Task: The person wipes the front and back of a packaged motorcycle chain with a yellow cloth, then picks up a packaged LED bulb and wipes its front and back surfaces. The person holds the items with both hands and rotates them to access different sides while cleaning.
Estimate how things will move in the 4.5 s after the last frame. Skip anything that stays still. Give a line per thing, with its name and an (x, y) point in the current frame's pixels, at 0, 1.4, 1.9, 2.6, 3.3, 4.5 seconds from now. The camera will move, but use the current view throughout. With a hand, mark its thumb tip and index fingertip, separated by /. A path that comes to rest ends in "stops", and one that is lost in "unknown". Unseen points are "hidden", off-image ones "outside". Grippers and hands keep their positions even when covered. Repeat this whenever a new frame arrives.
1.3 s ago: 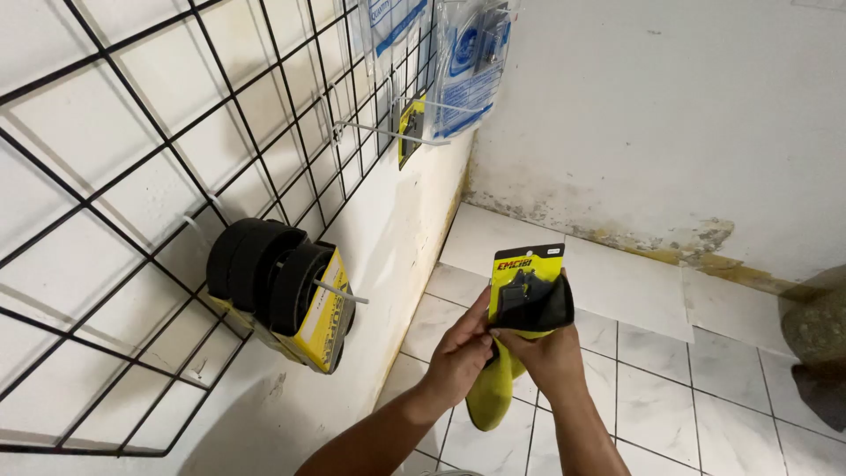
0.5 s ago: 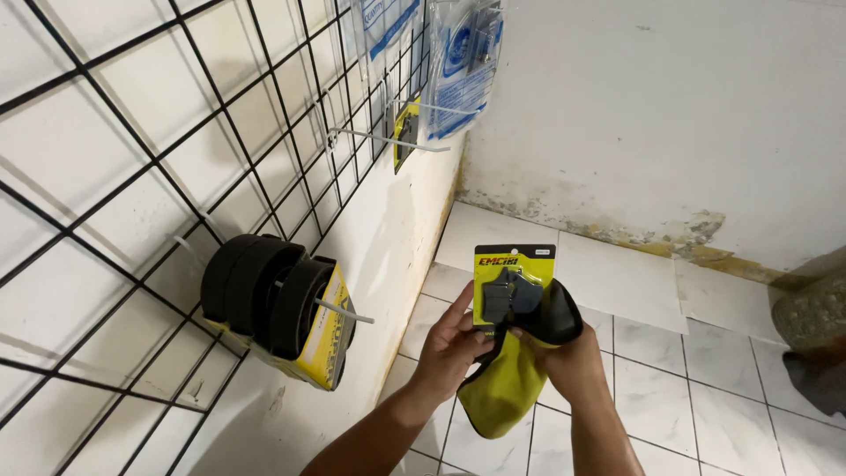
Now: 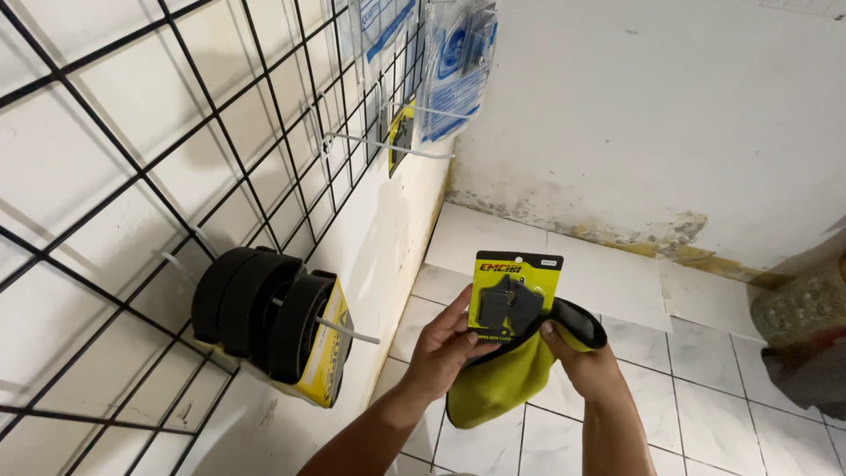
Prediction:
yellow and black EMC parts package: (512, 295) (506, 291) (508, 285) (536, 243) (602, 87) outside
yellow and gray cloth: (518, 362) (526, 310) (526, 323) (535, 324) (611, 172) outside
left hand: (475, 338)/(473, 287) (478, 333)/(479, 286) (477, 327)/(478, 279) (500, 283)/(499, 235) (581, 129)/(576, 83) outside
right hand: (544, 325)/(537, 308) (520, 267)/(529, 242) (550, 274)/(551, 267) (558, 286)/(564, 273) (620, 127)/(617, 116) outside

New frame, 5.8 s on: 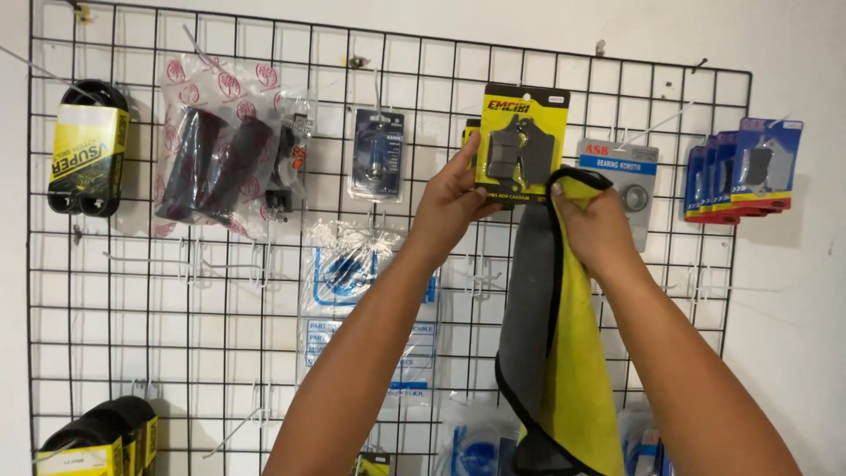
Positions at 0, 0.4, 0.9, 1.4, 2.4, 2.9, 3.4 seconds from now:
yellow and black EMC parts package: (521, 143) (514, 138) (513, 137) (506, 152) (495, 165) (498, 164) (499, 171)
yellow and gray cloth: (555, 331) (550, 320) (547, 314) (541, 303) (525, 309) (527, 322) (532, 332)
left hand: (483, 195)/(476, 134) (479, 188)/(472, 129) (477, 188)/(471, 129) (475, 196)/(466, 144) (471, 206)/(462, 154) (474, 210)/(463, 160) (475, 218)/(466, 171)
right hand: (557, 191)/(553, 196) (552, 182)/(549, 182) (548, 181)/(545, 185) (541, 192)/(538, 199) (527, 203)/(526, 208) (531, 203)/(532, 206) (530, 211)/(529, 217)

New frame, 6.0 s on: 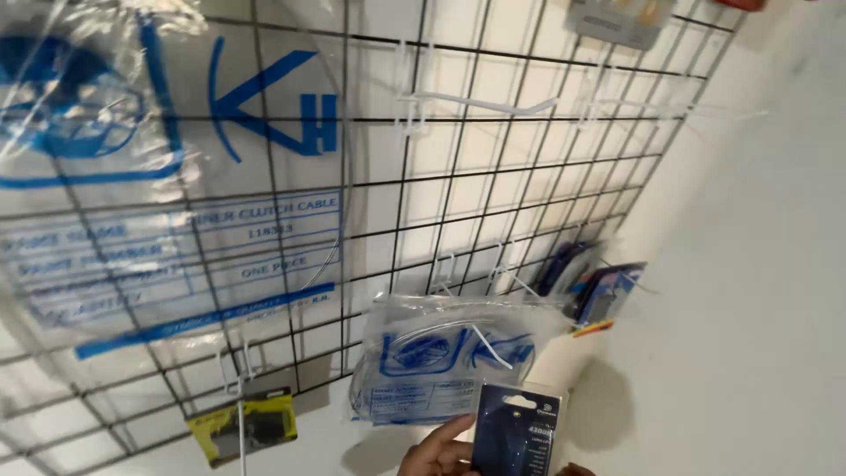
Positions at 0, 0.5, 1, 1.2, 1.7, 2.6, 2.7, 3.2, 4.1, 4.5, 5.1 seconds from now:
dark blue bulb blister pack: (517, 434) outside outside outside outside outside outside outside outside outside outside
left hand: (474, 475)/(469, 422) outside outside outside outside outside outside outside outside outside outside

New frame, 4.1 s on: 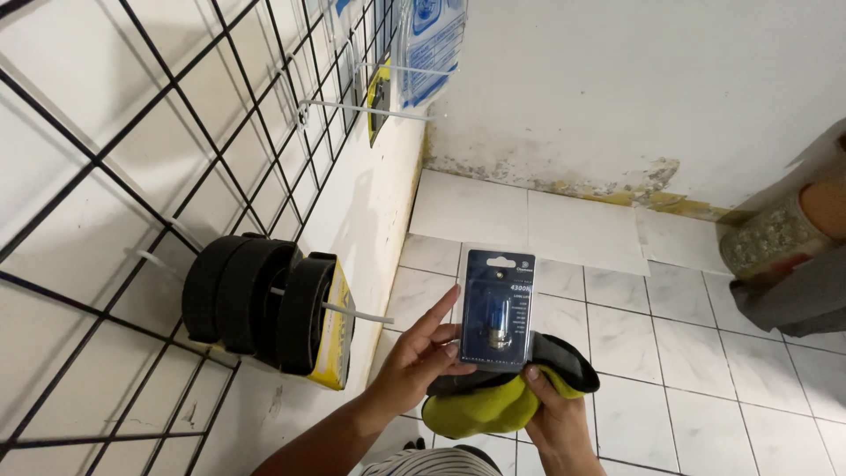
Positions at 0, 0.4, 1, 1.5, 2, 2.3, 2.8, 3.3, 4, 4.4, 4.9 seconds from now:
yellow and gray cloth: (505, 391) (507, 387) (498, 380) (500, 359) (495, 339) (486, 339) (481, 346) (443, 350) (456, 365) (445, 348) (448, 359)
dark blue bulb blister pack: (498, 307) (500, 307) (491, 301) (486, 281) (474, 266) (461, 273) (461, 282) (431, 283) (439, 286) (452, 291) (446, 289)
left hand: (456, 347)/(455, 290) (456, 344)/(456, 290) (448, 338)/(446, 283) (446, 324)/(440, 268) (440, 316)/(425, 261) (429, 318)/(412, 267) (428, 323)/(416, 270) (399, 296)/(412, 264) (399, 285)/(461, 278) (417, 288)/(467, 294) (406, 283)/(464, 277)
right hand: (532, 371)/(533, 350) (533, 368)/(530, 351) (508, 382)/(512, 354) (514, 352)/(511, 334) (514, 315)/(502, 296) (494, 326)/(490, 306) (497, 330)/(492, 311) (434, 362)/(435, 352) (460, 372)/(443, 351) (454, 359)/(433, 316) (450, 386)/(427, 344)

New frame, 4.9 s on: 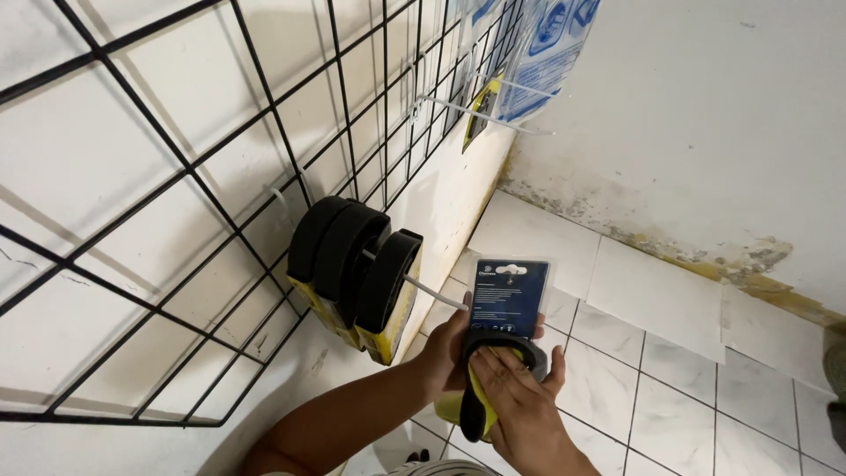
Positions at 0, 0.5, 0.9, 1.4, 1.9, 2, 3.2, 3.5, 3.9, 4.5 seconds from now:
left hand: (468, 293)/(527, 302) (473, 313)/(501, 330) (467, 301)/(510, 325) (477, 321)/(496, 336) (461, 301)/(492, 324) (459, 302)/(489, 325) (477, 347)/(475, 299) (463, 289)/(516, 299) (460, 289)/(517, 298) (462, 291)/(522, 304)
right hand: (487, 409)/(474, 359) (492, 387)/(485, 332) (494, 409)/(477, 357) (499, 386)/(487, 331) (503, 391)/(483, 341) (505, 384)/(489, 335) (519, 388)/(501, 343) (504, 406)/(476, 363) (509, 405)/(480, 365) (504, 407)/(472, 370)

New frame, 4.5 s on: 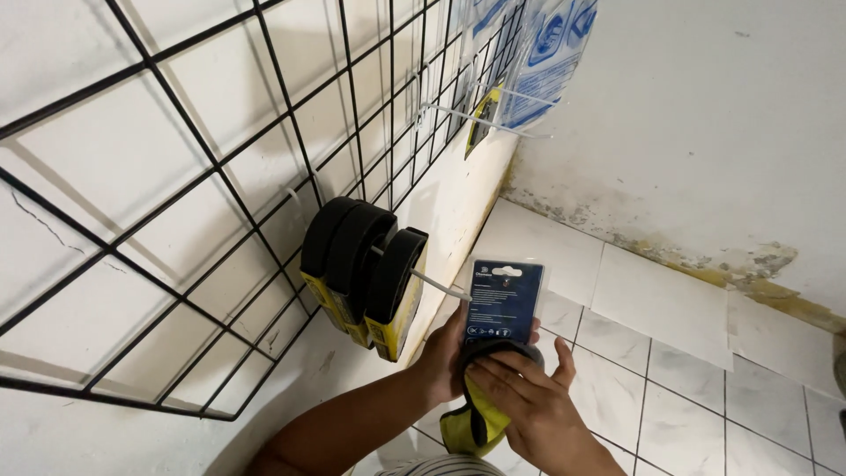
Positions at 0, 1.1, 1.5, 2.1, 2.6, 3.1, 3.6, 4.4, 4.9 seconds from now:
yellow and gray cloth: (486, 397) (511, 383) (534, 347) (536, 345) (518, 392) (508, 401) (485, 407) (486, 410) (518, 405)
right hand: (507, 408)/(474, 372) (541, 378)/(514, 346) (549, 329)/(542, 298) (565, 339)/(547, 305) (547, 393)/(523, 359) (539, 407)/(508, 372) (507, 409)/(477, 375) (505, 407)/(477, 383) (560, 398)/(522, 368)

